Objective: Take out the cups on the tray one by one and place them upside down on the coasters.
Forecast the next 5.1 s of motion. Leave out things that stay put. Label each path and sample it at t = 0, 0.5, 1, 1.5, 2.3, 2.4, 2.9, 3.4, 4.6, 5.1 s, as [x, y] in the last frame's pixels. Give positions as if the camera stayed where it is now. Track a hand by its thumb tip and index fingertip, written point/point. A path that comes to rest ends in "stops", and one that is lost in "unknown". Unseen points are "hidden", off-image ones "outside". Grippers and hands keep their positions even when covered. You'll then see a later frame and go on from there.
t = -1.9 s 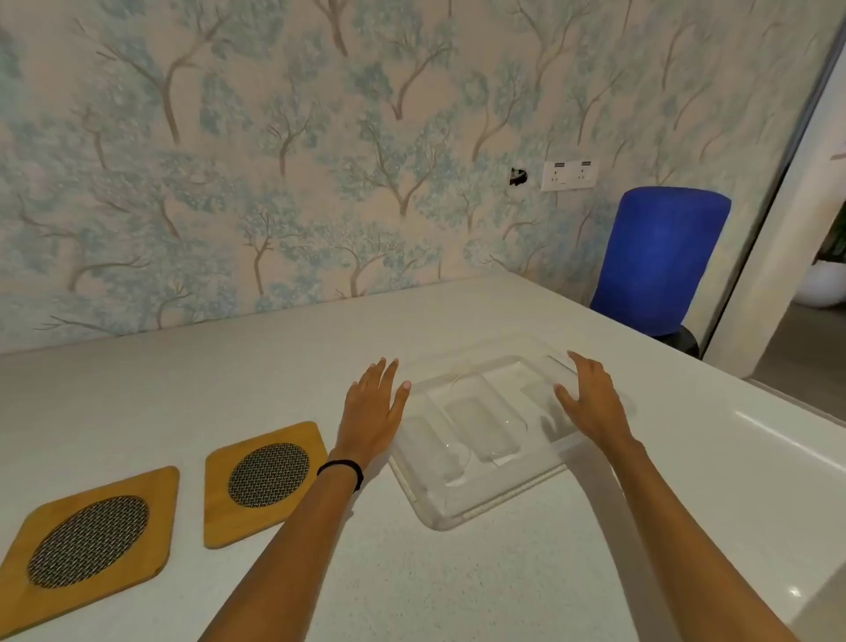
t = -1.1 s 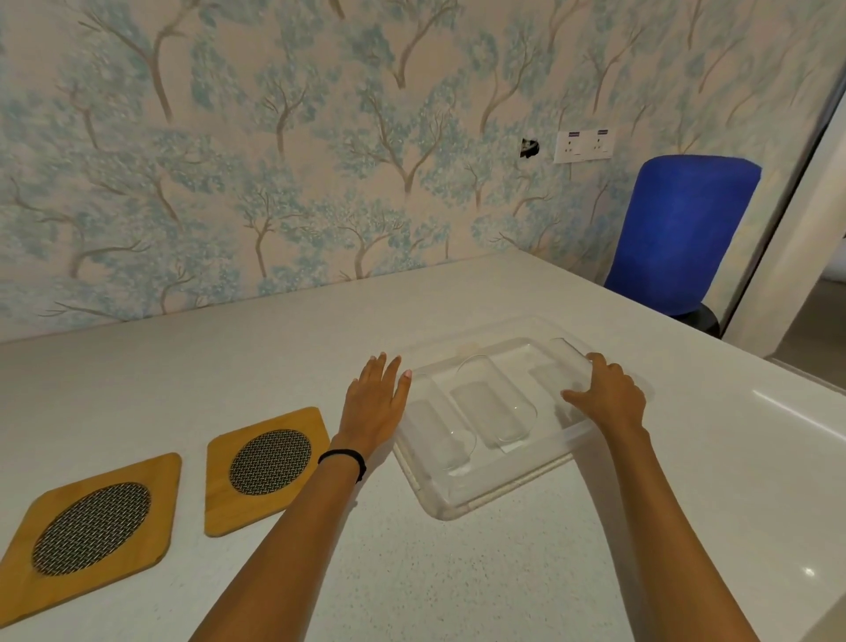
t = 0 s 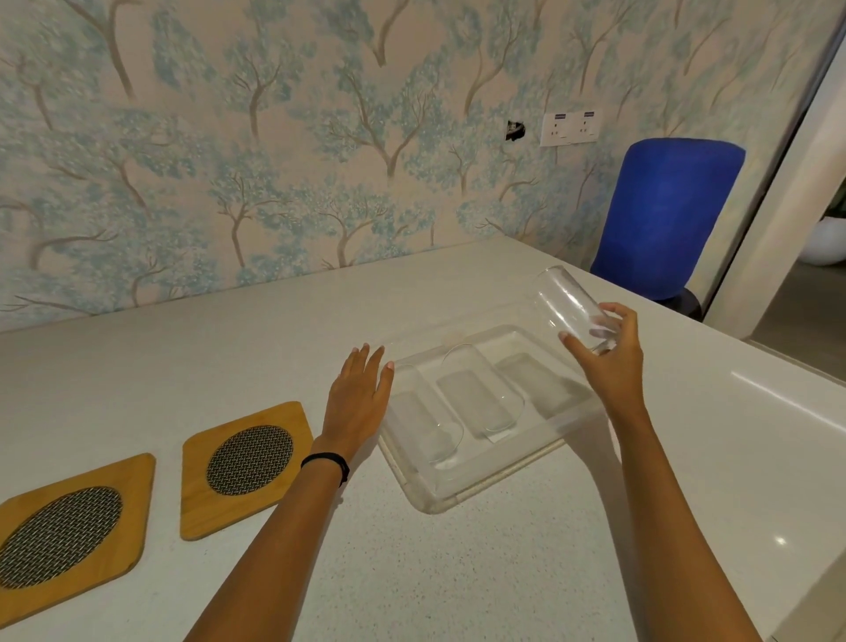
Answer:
clear drinking glass: [574, 307] [601, 322] [581, 346] [573, 352] [570, 351] [582, 350] stops
clear drinking glass: [481, 389] [481, 389] [481, 389] [481, 389] [481, 389] [481, 389] [481, 389] [473, 389] [521, 307] [568, 314]
right hand: [561, 335]/[599, 305] [587, 320]/[645, 295] [567, 341]/[609, 311] [567, 345]/[604, 317] [570, 333]/[601, 309] [560, 325]/[584, 301] [479, 369]/[497, 341] [463, 410]/[489, 361] [513, 329]/[554, 300] [541, 314]/[594, 284]

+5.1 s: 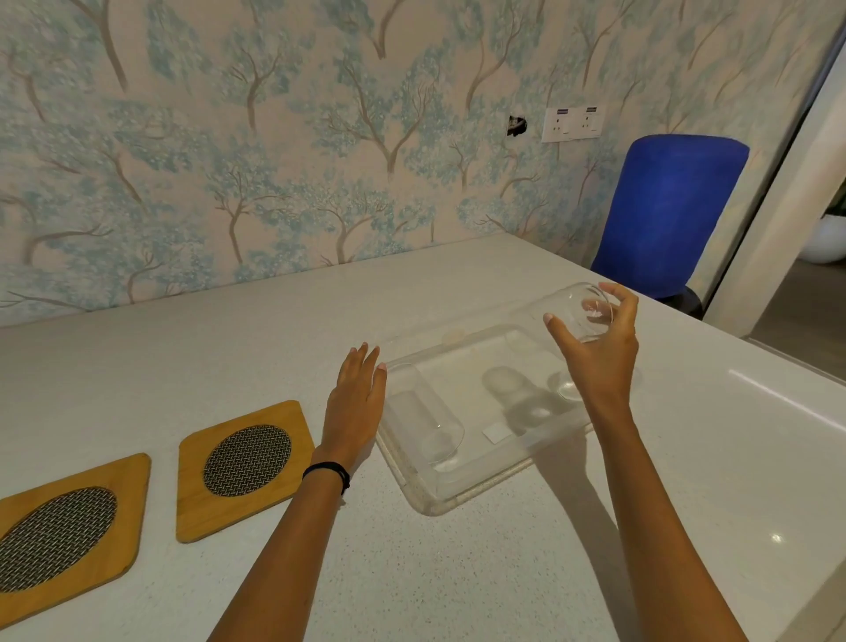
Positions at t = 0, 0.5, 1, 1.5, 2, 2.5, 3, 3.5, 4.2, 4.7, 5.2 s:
clear drinking glass: [571, 314] [543, 345] [533, 363] stops
clear drinking glass: [426, 416] [426, 416] [426, 416] [426, 416] [426, 416] [426, 416] [426, 416] [423, 417] [449, 355] [461, 380] [457, 395]
right hand: [544, 313]/[598, 283] [520, 338]/[551, 307] [512, 349]/[539, 318] [513, 351]/[541, 321] [515, 352]/[538, 322] [481, 346]/[477, 329] [408, 418]/[426, 376] [407, 422]/[435, 384] [452, 361]/[477, 323] [444, 364]/[463, 330] [436, 379]/[453, 345]

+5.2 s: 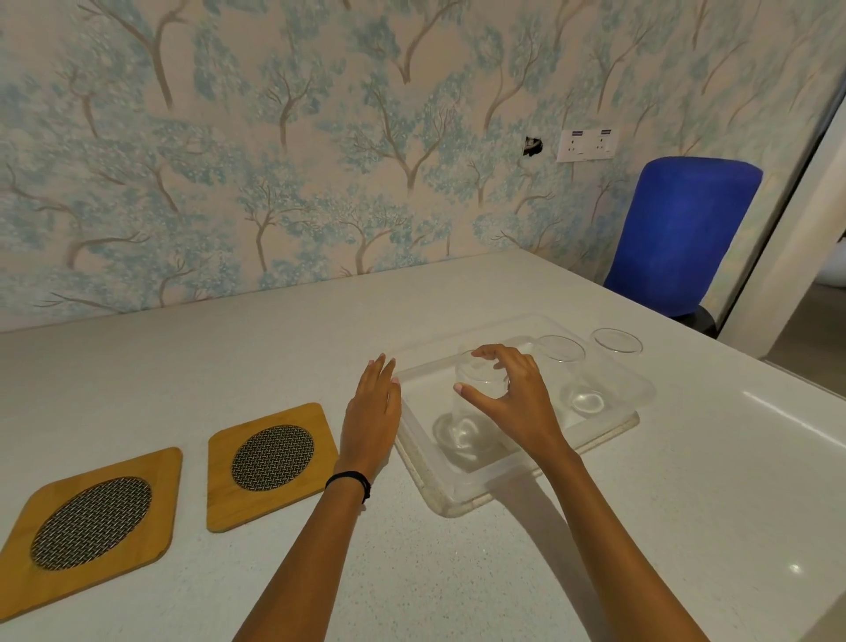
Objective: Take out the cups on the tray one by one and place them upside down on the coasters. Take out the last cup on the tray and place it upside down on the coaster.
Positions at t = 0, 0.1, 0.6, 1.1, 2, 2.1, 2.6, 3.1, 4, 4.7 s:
clear drinking glass: [476, 401] [475, 401] [478, 399] [477, 400] [450, 357] [434, 354] [327, 395] [264, 425] stops
left hand: [394, 382]/[393, 358] [393, 385]/[389, 360] [394, 403]/[383, 371] [360, 430]/[350, 393] [246, 470]/[241, 436] [242, 476]/[233, 443] [233, 481]/[225, 448] [228, 482]/[222, 446] [218, 477]/[231, 458] [411, 421]/[404, 395]
right hand: [456, 385]/[472, 353] [455, 386]/[472, 354] [463, 382]/[477, 345] [460, 389]/[474, 350] [428, 347]/[455, 306] [411, 342]/[436, 302] [295, 386]/[319, 341] [226, 419]/[246, 370] [306, 409]/[294, 385] [506, 365]/[490, 353]

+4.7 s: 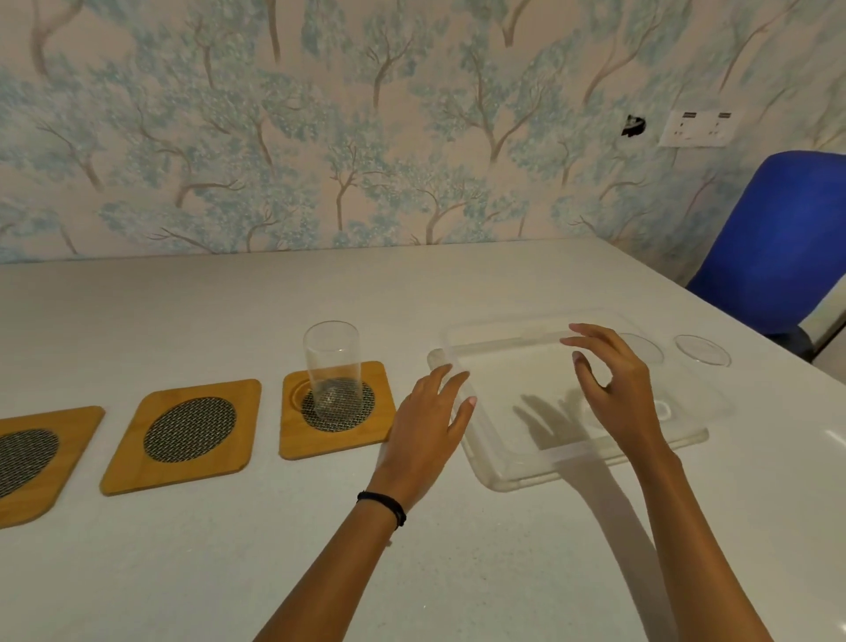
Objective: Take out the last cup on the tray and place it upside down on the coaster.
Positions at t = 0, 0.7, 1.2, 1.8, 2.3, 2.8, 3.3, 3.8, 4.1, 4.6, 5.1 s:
clear drinking glass: [631, 372] [631, 372] [619, 381] [573, 361] [484, 367] [328, 399] [221, 391] [174, 400] stops
left hand: [472, 395]/[467, 368] [488, 390]/[460, 354] [486, 389]/[463, 359] [446, 403]/[439, 378] [312, 440]/[323, 423] [178, 472]/[184, 442] [156, 477]/[149, 441] [155, 476]/[139, 439] [153, 477]/[139, 438] [175, 453]/[196, 431] [397, 425]/[408, 395]
right hand: [576, 356]/[561, 342] [606, 353]/[621, 329] [607, 354]/[631, 332] [575, 345]/[590, 316] [482, 348]/[490, 310] [306, 377]/[314, 333] [184, 378]/[195, 340] [124, 388]/[138, 348] [124, 388]/[145, 336] [265, 324]/[245, 314] [515, 320]/[503, 305]

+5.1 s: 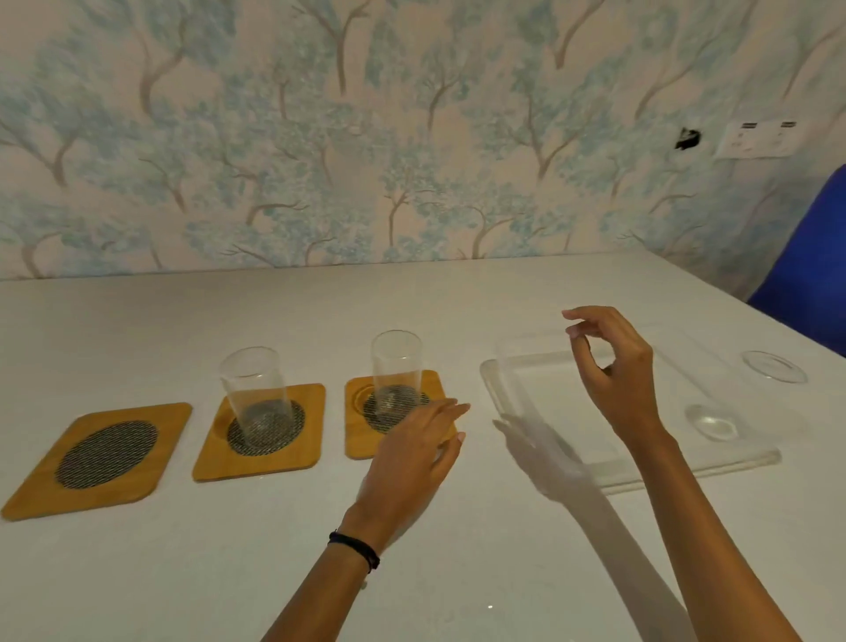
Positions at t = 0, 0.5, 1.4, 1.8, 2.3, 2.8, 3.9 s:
clear drinking glass: [745, 394] [745, 394] [744, 389] [721, 356] [576, 354] [401, 391] [93, 409]
left hand: [462, 430]/[470, 402] [562, 425]/[551, 386] [551, 442]/[546, 404] [540, 456]/[536, 412] [442, 457]/[437, 407] [292, 463]/[287, 412] [38, 473]/[34, 440]
right hand: [578, 332]/[566, 317] [735, 355]/[756, 336] [728, 376]/[778, 345] [705, 340]/[759, 299] [555, 343]/[582, 286] [370, 389]/[374, 319] [35, 412]/[65, 351]

